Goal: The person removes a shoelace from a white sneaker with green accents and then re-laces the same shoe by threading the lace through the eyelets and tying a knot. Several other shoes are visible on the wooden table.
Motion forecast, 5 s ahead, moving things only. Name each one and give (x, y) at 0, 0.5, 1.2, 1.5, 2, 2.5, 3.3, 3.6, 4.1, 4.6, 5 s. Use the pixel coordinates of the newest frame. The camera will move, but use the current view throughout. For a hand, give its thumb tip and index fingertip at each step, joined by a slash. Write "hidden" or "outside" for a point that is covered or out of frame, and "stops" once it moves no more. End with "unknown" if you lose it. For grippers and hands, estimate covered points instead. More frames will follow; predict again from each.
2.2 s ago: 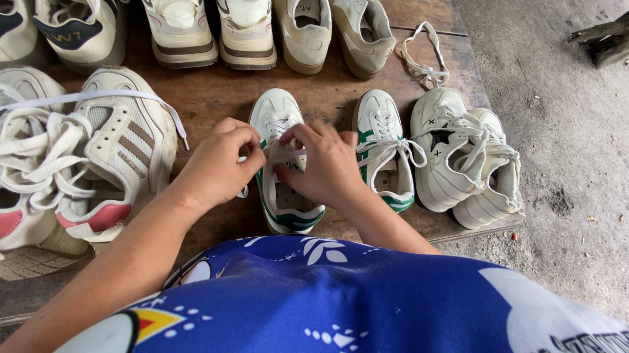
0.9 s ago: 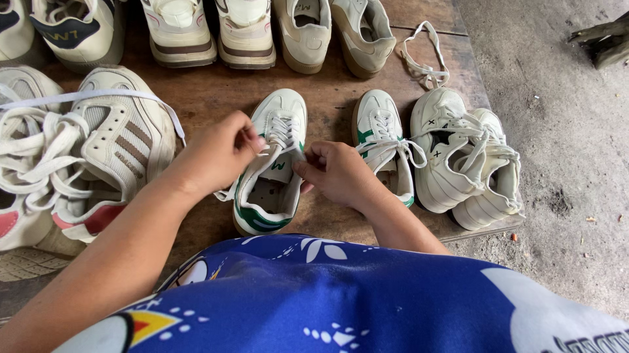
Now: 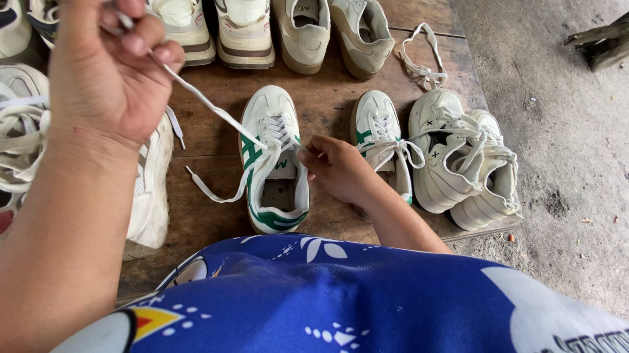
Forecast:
white shoelace: (246, 134) (286, 147) (287, 152) (291, 146) (293, 141) (287, 145) (269, 136) (272, 143) (283, 144) (271, 156) (275, 139)
left hand: outside/(115, 34) (302, 156)/(301, 145) (299, 163)/(297, 154) (293, 161)/(290, 162) (292, 158)/(289, 157) (290, 165)/(286, 146) (260, 146)/(247, 130) (273, 157)/(265, 136) (274, 148)/(276, 136) (250, 156)/(242, 162) (263, 130)/(255, 118)
right hand: (300, 154)/(306, 162) (307, 150)/(304, 161) (308, 151)/(303, 162) (304, 153)/(305, 165) (309, 153)/(304, 152) (317, 151)/(315, 149) (297, 150)/(305, 154) (308, 149)/(312, 146) (296, 151)/(294, 139) (301, 159)/(299, 156) (290, 129)/(293, 122)

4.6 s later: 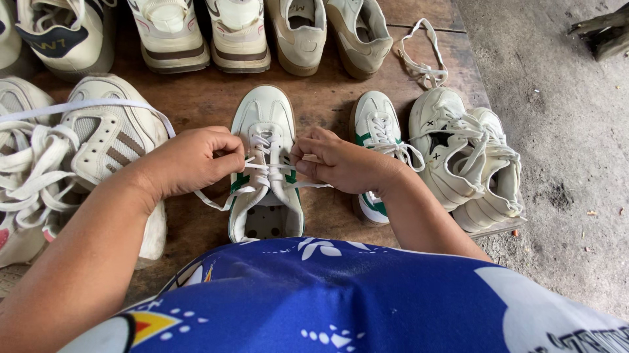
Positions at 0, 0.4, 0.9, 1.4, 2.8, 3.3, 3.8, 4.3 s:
white shoelace: (265, 165) (269, 147) (271, 146) (270, 154) (267, 151) (265, 151) (266, 159) (261, 163)
left hand: (244, 165)/(236, 171) (257, 139)/(248, 127) (260, 160)/(263, 149) (257, 168)/(253, 163) (259, 178)/(258, 167) (259, 178)/(258, 168) (253, 144)/(250, 147) (227, 140)/(222, 138)
right hand: (295, 167)/(294, 164) (284, 137)/(287, 129) (287, 160)/(280, 146) (292, 160)/(287, 149) (276, 168)/(275, 155) (276, 174)/(276, 164) (290, 152)/(285, 150) (300, 149)/(305, 146)

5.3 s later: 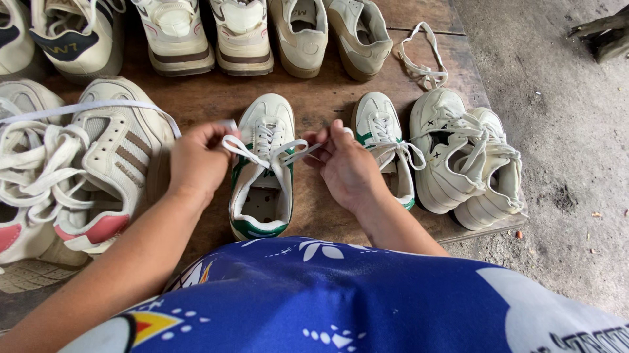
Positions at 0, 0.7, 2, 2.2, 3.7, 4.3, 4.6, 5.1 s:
white shoelace: (267, 157) (264, 151) (262, 96) (254, 79) (295, 114) (278, 117) (283, 112) (285, 108)
left hand: (234, 132)/(236, 133) (206, 98)/(202, 95) (272, 39)/(279, 73) (254, 4)/(270, 36) (278, 119)/(299, 104) (265, 107)/(265, 104) (277, 108)/(269, 100) (280, 105)/(269, 103)
right hand: (342, 122)/(325, 139) (396, 81)/(387, 109) (288, 54)/(278, 68) (269, 92)/(254, 110) (282, 111)/(281, 82) (293, 111)/(273, 97) (287, 118)/(275, 75) (288, 104)/(270, 78)

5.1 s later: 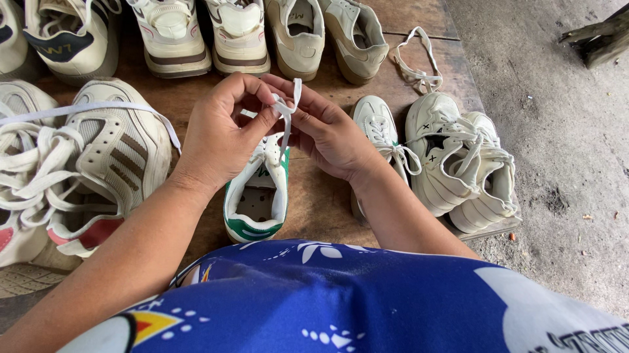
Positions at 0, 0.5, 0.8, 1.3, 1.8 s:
white shoelace: (285, 111) (283, 100) (258, 134) (263, 153) (261, 157)
left hand: (280, 109)/(269, 106) (267, 92)/(275, 93) (178, 96)/(187, 116) (249, 174)/(236, 164) (224, 158)/(214, 163)
right hand: (288, 107)/(270, 81) (295, 113)/(290, 103) (349, 139)/(359, 143) (283, 170)/(283, 156) (302, 157)/(306, 152)

